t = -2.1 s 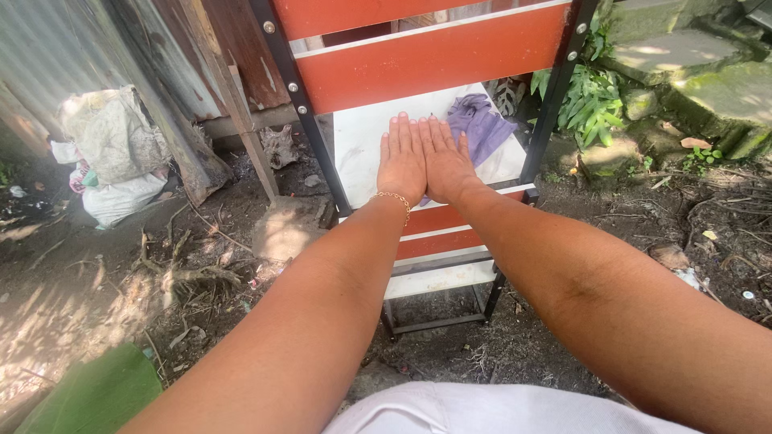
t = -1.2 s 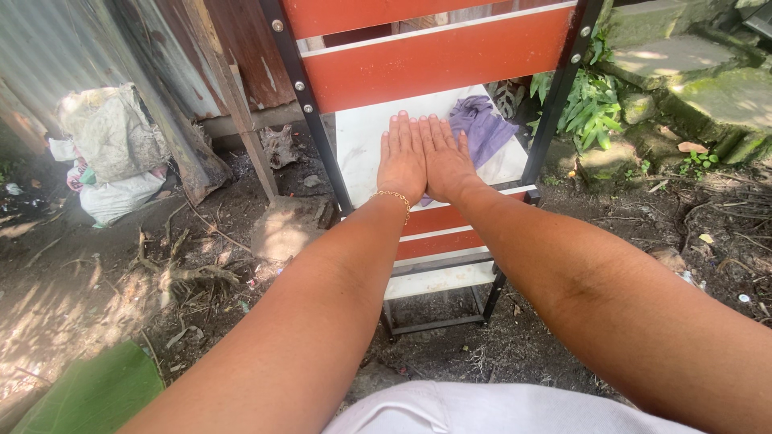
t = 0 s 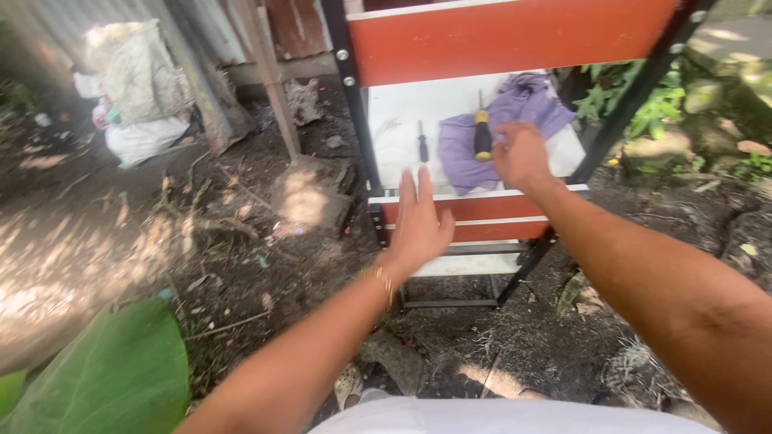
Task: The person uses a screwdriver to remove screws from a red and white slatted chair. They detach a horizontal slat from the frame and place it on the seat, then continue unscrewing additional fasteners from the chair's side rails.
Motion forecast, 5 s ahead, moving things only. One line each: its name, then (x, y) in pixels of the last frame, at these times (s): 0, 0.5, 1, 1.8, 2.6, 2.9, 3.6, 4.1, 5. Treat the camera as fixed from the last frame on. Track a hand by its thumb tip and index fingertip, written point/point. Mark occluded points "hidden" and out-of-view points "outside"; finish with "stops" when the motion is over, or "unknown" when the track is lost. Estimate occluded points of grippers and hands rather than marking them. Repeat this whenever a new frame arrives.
yellow and black screwdriver: (482, 130) (486, 126) (478, 136) (402, 151) (356, 159) (351, 154) (354, 149) (363, 154) (362, 153)
left hand: (446, 215)/(419, 166) (362, 197)/(351, 171) (346, 90)/(309, 33) (365, 76)/(359, 41) (347, 75)/(360, 50) (349, 82)/(358, 50) (354, 84)/(364, 63) stops
right hand: (497, 144)/(499, 128) (473, 156)/(485, 139) (470, 156)/(503, 136) (420, 137)/(411, 141) (354, 188)/(374, 157) (348, 180)/(367, 156) (353, 188)/(373, 156) (351, 178)/(381, 170) (390, 163)/(364, 171)

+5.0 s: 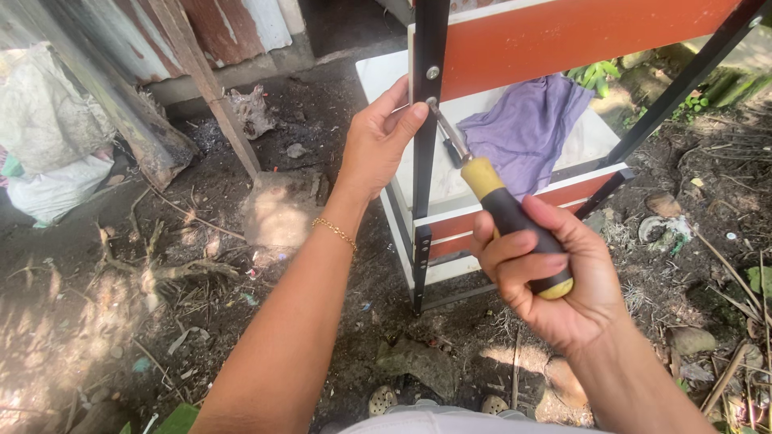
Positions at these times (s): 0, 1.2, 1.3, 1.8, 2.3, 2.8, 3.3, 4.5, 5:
yellow and black screwdriver: (493, 195) (502, 183) (490, 190) (481, 198) (482, 199) (471, 204) (469, 204) (484, 203) (492, 199)
left hand: (424, 107)/(412, 75) (425, 107)/(417, 75) (427, 108)/(419, 75) (426, 108)/(414, 77) (427, 107)/(418, 76) (425, 108)/(416, 74) (429, 107)/(413, 74) (425, 100)/(440, 105) (415, 101)/(441, 109)
right hand: (537, 203)/(491, 215) (536, 200)/(478, 195) (538, 197)/(474, 192) (521, 203)/(473, 201) (522, 226)/(484, 237) (492, 212)/(465, 232) (503, 199)/(459, 211) (533, 193)/(487, 217) (524, 191)/(473, 204)

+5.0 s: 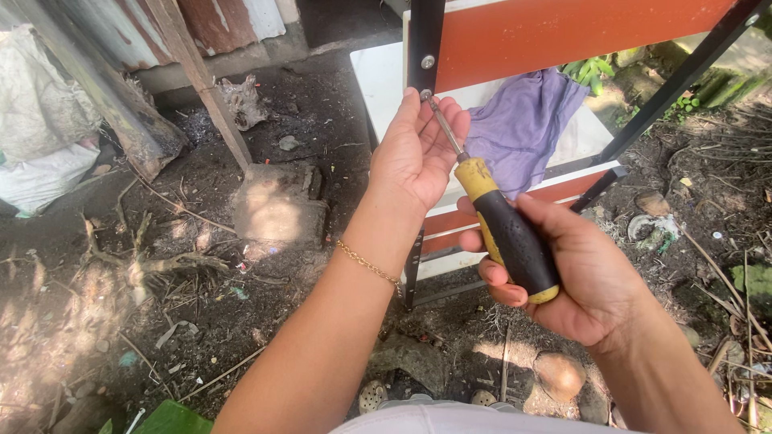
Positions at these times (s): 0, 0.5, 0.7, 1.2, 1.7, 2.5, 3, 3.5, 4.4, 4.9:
yellow and black screwdriver: (486, 197) (483, 195) (481, 204) (521, 201) (503, 194) (489, 192) (481, 189) (490, 191) stops
left hand: (409, 92)/(436, 101) (422, 90)/(439, 100) (424, 91)/(452, 96) (423, 88)/(427, 96) (416, 89)/(424, 95) (418, 90)/(429, 94) (421, 88)/(430, 93) (420, 85)/(433, 92) (419, 92)/(431, 96) (419, 89)/(446, 88)
right hand: (520, 189)/(467, 201) (514, 196)/(459, 210) (480, 222)/(482, 200) (512, 238)/(530, 202) (541, 203)/(511, 200) (525, 199)/(485, 205) (563, 191)/(487, 205) (540, 202)/(508, 185) (537, 200)/(492, 205) (527, 190)/(467, 191)

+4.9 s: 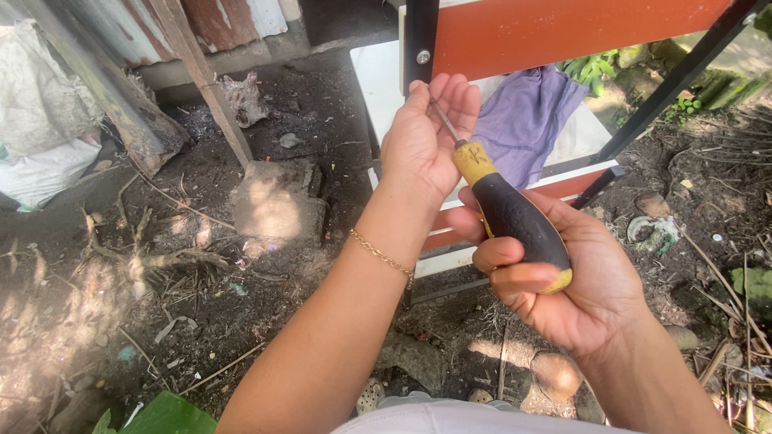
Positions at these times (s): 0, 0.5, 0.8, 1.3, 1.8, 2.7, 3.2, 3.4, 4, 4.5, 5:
yellow and black screwdriver: (486, 181) (494, 191) (485, 183) (481, 191) (483, 187) (484, 189) (488, 182) (487, 181) (478, 199) (504, 224) (562, 206)
silver screw: (426, 86) (426, 85) (425, 84) (427, 85) (429, 87) (428, 85) (427, 84) (428, 86) (433, 101) (441, 104) (458, 113)
left hand: (417, 83)/(443, 82) (414, 84)/(432, 90) (415, 83)/(433, 90) (423, 80)/(431, 93) (419, 82)/(438, 86) (427, 76)/(441, 84) (415, 81)/(443, 80) (416, 80)/(436, 87) (429, 86)/(436, 99) (446, 106)/(455, 116) (470, 110)/(472, 125)
right hand: (521, 181)/(462, 181) (534, 191)/(506, 210) (537, 184)/(494, 200) (509, 202)/(488, 197) (519, 195)/(461, 202) (518, 199)/(493, 213) (529, 188)/(478, 202) (530, 172)/(490, 177) (503, 193)/(463, 203) (528, 221)/(491, 225) (584, 199)/(550, 210)

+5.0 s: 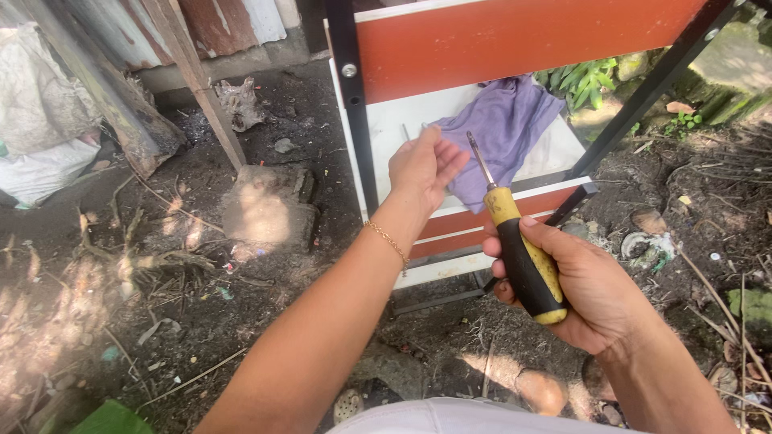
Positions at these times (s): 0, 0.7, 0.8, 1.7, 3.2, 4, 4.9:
yellow and black screwdriver: (508, 224) (529, 205) (520, 202) (417, 188) (412, 186) (415, 181) (426, 175)
silver screw: (425, 128) (458, 157) (458, 156) hidden hidden hidden hidden
silver screw: (349, 70) (349, 70) (349, 70) (356, 77) hidden (352, 78) (362, 81)
left hand: (435, 125)/(439, 139) (461, 166)/(450, 160) (463, 164)/(453, 156) (360, 69)/(358, 33) (369, 92)/(364, 110) (378, 100)/(406, 99) (383, 86)/(400, 91)
right hand: (527, 218)/(499, 227) (547, 195)/(522, 211) (540, 193)/(513, 209) (454, 192)/(397, 189) (406, 195)/(410, 164) (450, 199)/(392, 185) (476, 195)/(407, 196)

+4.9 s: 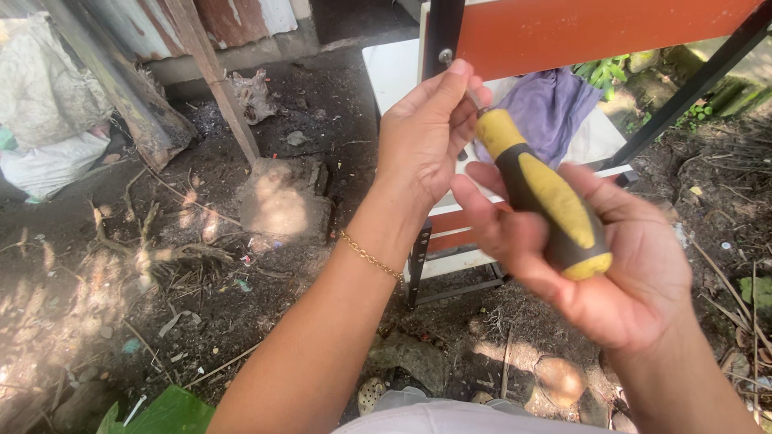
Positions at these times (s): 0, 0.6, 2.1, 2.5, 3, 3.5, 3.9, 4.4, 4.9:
yellow and black screwdriver: (514, 157) (517, 155) (512, 181) (512, 176) (512, 167) (513, 166) (510, 166) (498, 172) (501, 169)
left hand: (462, 64)/(472, 70) (454, 59)/(464, 63) (414, 65)/(429, 86) (432, 75)/(417, 34) (444, 77)/(437, 41) (444, 67)/(445, 47) (450, 62)/(444, 43) (447, 65)/(443, 47) (448, 71)/(456, 35)
right hand: (573, 177)/(489, 179) (570, 164)/(489, 162) (538, 196)/(512, 192) (542, 180)/(517, 205) (540, 185)/(529, 160) (560, 154)/(509, 146) (574, 162)/(510, 169) (554, 164)/(501, 183) (551, 162)/(496, 161)

